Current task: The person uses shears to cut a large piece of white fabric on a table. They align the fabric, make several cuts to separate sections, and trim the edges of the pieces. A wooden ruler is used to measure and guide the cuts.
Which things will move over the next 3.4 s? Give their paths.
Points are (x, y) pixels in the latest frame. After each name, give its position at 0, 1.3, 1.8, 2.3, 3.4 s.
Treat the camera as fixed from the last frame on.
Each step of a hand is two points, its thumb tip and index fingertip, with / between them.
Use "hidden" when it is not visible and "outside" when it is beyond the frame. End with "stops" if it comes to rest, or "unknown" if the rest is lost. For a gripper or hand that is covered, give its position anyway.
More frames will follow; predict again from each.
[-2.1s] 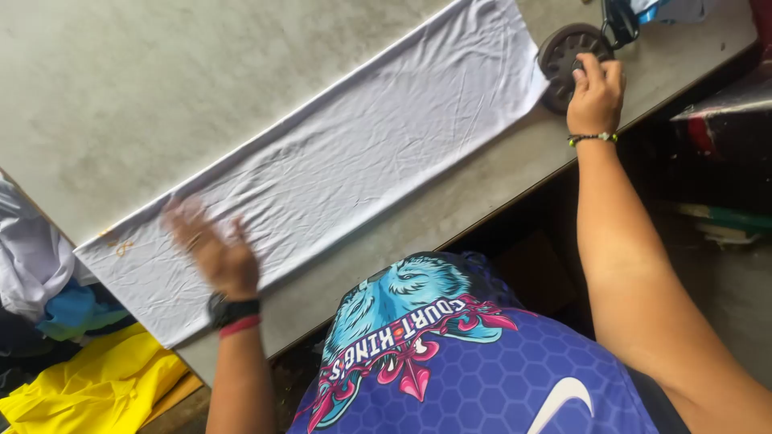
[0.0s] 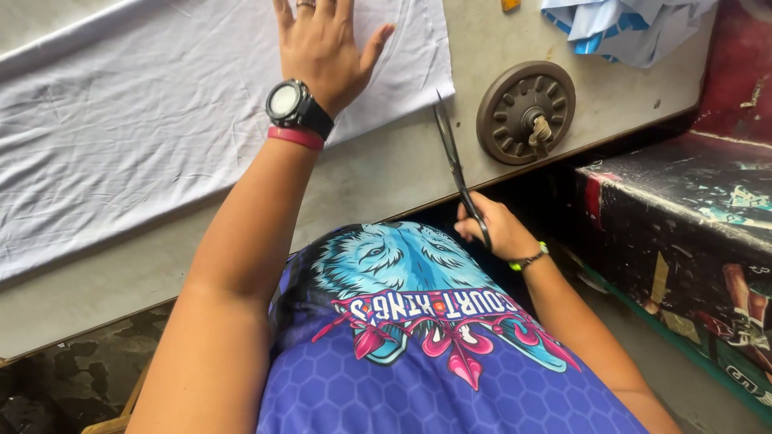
black tailor's shears: (457, 172) (435, 136) (430, 113) (426, 92) (408, 35)
left hand: (394, 22)/outside (380, 34)/outside stops
right hand: (458, 225)/(461, 222) (435, 186)/(446, 197) (431, 164)/(442, 175) (432, 148)/(434, 161) (414, 107)/(423, 119)

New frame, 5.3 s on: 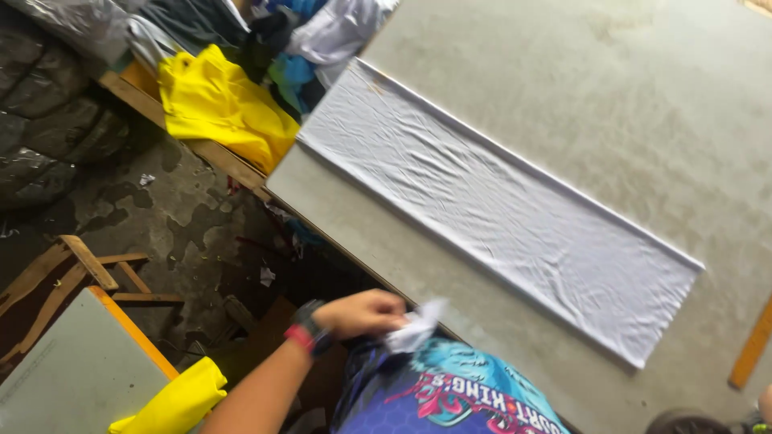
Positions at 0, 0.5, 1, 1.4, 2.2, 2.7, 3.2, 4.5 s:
black tailor's shears: hidden hidden hidden hidden (769, 404) (645, 416) (521, 384) (478, 284)
orange wooden ruler: (754, 346) (730, 285) (708, 229) (565, 296) (572, 268) (575, 271) (586, 278) (587, 282)
white fabric piece: (495, 211) (495, 211) (495, 211) (495, 211) (495, 211) (495, 211) (495, 211) (433, 176)
narrow white fabric scrap: (416, 328) (312, 427) hidden hidden hidden hidden hidden hidden
left hand: (404, 328)/(396, 330) (297, 389)/(293, 399) (319, 201)/(319, 195) (548, 280)/(580, 283) (581, 271)/(603, 266) (562, 262)/(596, 270) (569, 272)/(593, 265) (469, 238)/(476, 231)

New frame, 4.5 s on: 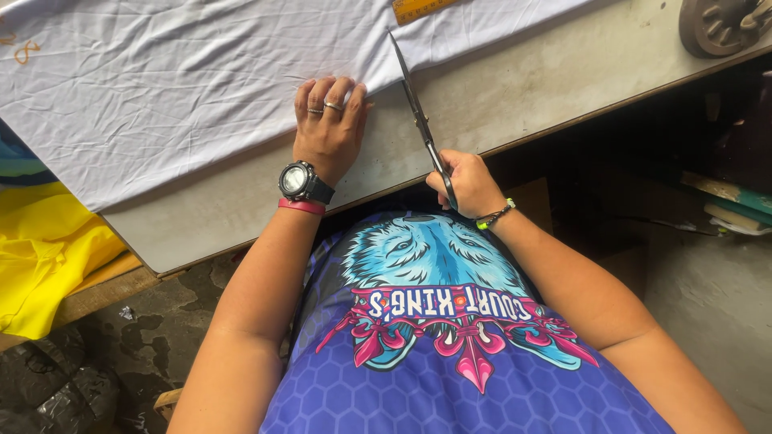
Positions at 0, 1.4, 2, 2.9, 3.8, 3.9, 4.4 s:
black tailor's shears: (423, 125) (386, 28) outside outside (568, 153) (538, 170) (422, 219)
orange wooden ruler: (422, 7) (422, 7) (422, 7) (422, 7) outside outside (269, 95)
white fabric piece: (253, 78) (272, 37) (300, 19) outside (492, 1) stops
left hand: (365, 99)/(362, 86) (363, 100)/(358, 83) (363, 100)/(357, 82) (383, 91)/(379, 82) outside outside (241, 112)/(246, 91)
right hand: (432, 180)/(441, 184) (391, 95)/(402, 102) (373, 58)/(386, 70) (397, 34)/(404, 45) (521, 207)/(529, 215) (499, 213)/(508, 222) (393, 263)/(400, 266)

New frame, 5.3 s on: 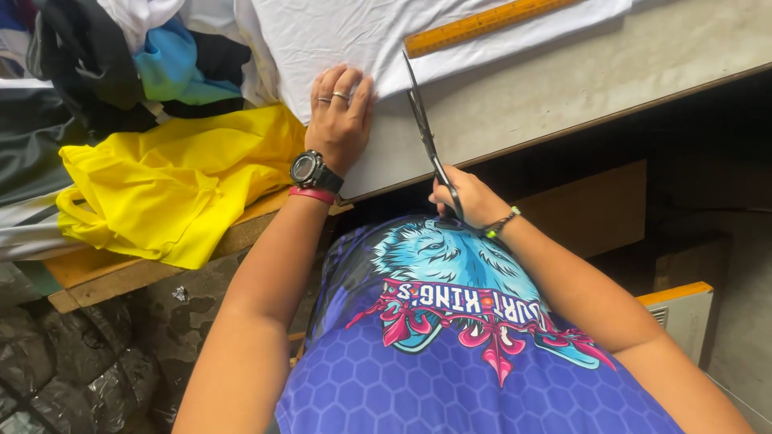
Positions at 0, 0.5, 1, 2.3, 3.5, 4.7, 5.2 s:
black tailor's shears: (426, 135) (410, 128) (391, 98) (359, 15) outside outside outside
wrinkled white fabric piece: (410, 36) (408, 33) (405, 31) outside outside stops
left hand: (372, 93)/(370, 80) (369, 90)/(367, 79) (366, 88)/(365, 78) (367, 88)/(363, 77) (4, 26)/outside outside outside
right hand: (435, 194)/(439, 197) (419, 185)/(426, 191) (409, 162)/(414, 165) (385, 87)/(396, 98) (554, 96)/(567, 110) outside outside

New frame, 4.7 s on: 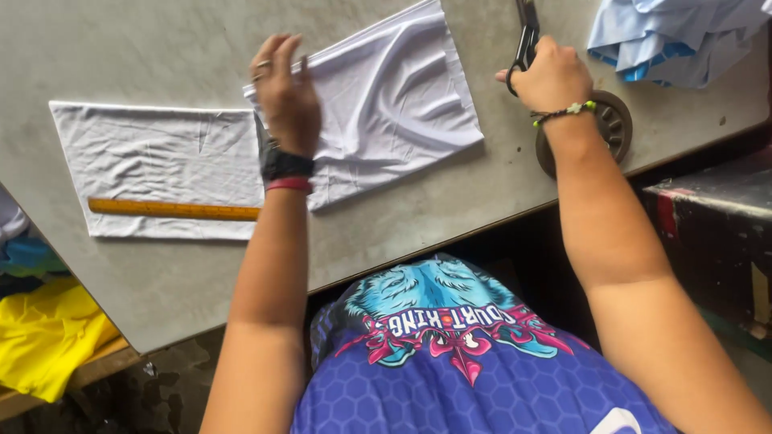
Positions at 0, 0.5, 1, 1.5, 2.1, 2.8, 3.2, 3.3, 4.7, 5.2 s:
black tailor's shears: (528, 34) outside outside outside outside (489, 238) (460, 289) (449, 290) (458, 260) (445, 250)
white fabric piece: (376, 106) (373, 113) (364, 107) (376, 97) (349, 131) (342, 143) (344, 150) (345, 152) (334, 155) (326, 171)
left hand: (303, 62)/(301, 41) (272, 94)/(266, 90) (281, 85)/(280, 78) (364, 125)/(329, 82) (362, 167)/(336, 117) (379, 204)/(361, 159) (393, 208)/(399, 201) (400, 202)/(406, 197) (402, 201)/(393, 177) (403, 202)/(391, 178)
right hand: (505, 76)/(537, 66) (429, 27)/(430, 16) (413, 30)/(416, 11) (405, 128)/(398, 85) (508, 50)/(529, 34) (464, 256)/(463, 256) (430, 314)/(428, 317) (424, 316)/(423, 318) (451, 297)/(444, 298) (439, 296)/(432, 294)

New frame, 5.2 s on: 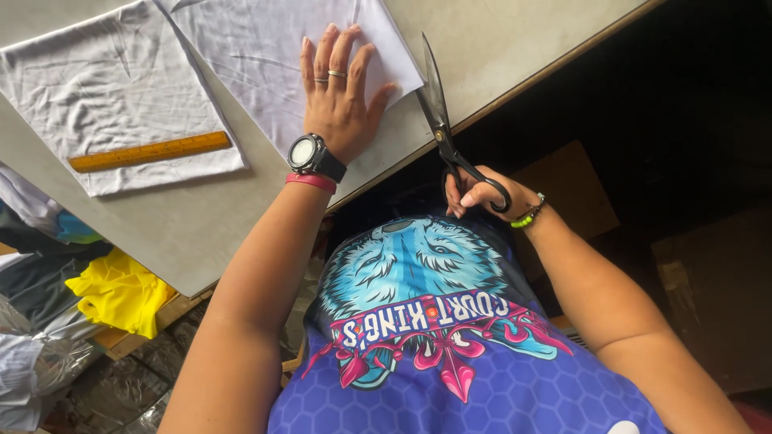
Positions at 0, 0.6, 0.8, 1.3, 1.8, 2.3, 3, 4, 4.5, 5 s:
black tailor's shears: (442, 135) (440, 139) (442, 131) (437, 122) (428, 113) (406, 85) (355, 33) (342, 9) (351, 15) outside
white fabric piece: (289, 66) (294, 69) (293, 71) (293, 68) (290, 64) (290, 66) (283, 54) (268, 35) (285, 35) (272, 30)
left hand: (393, 84)/(371, 52) (399, 87)/(372, 49) (400, 87)/(371, 48) (400, 86)/(369, 46) (401, 87)/(367, 43) (399, 88)/(366, 43) (395, 88)/(366, 48) (392, 86)/(364, 48) (319, 10)/outside (324, 12)/outside
right hand: (465, 204)/(458, 203) (473, 202)/(466, 203) (477, 196)/(471, 197) (469, 188)/(464, 190) (458, 180)/(463, 184) (440, 155)/(453, 167) (413, 117)/(418, 125) (401, 106)/(416, 119) (414, 116)/(420, 126) (404, 101)/(408, 110)

